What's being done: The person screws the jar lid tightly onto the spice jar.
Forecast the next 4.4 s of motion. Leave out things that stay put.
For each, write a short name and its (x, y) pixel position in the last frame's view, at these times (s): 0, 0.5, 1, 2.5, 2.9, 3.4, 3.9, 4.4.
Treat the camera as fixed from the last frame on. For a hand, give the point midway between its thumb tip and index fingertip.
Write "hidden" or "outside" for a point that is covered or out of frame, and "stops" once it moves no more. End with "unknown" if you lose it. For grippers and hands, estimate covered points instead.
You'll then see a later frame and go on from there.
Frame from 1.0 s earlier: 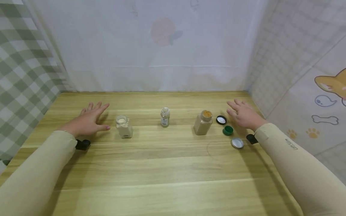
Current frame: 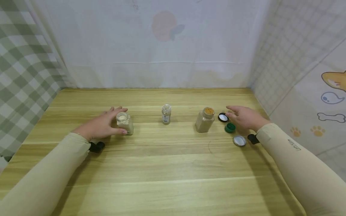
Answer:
black jar lid with white liner: (223, 118) (223, 118) (224, 117) (224, 114) (224, 113) (224, 108) (224, 104) (221, 102)
right hand: (230, 111) (228, 112) (226, 114) (227, 116) (228, 115) (227, 112) (226, 107) (223, 106)

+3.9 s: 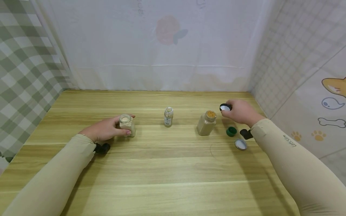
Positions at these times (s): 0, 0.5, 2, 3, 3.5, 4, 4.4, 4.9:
black jar lid with white liner: (225, 107) (223, 105) (203, 102) (185, 105) (174, 108) (164, 112) (157, 114) (147, 116)
right hand: (228, 110) (225, 109) (205, 106) (187, 110) (176, 113) (166, 118) (159, 120) (149, 122)

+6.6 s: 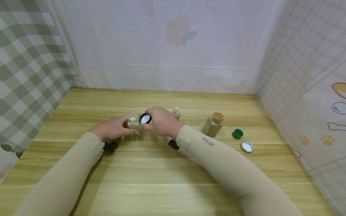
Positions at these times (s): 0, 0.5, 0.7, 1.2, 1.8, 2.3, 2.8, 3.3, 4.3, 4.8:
black jar lid with white liner: (145, 119) (144, 118) (144, 118) (142, 116) (140, 115) (139, 116) (137, 116) (136, 116) stops
right hand: (147, 123) (146, 121) (145, 121) (143, 121) (140, 120) (139, 120) (137, 120) (135, 121) stops

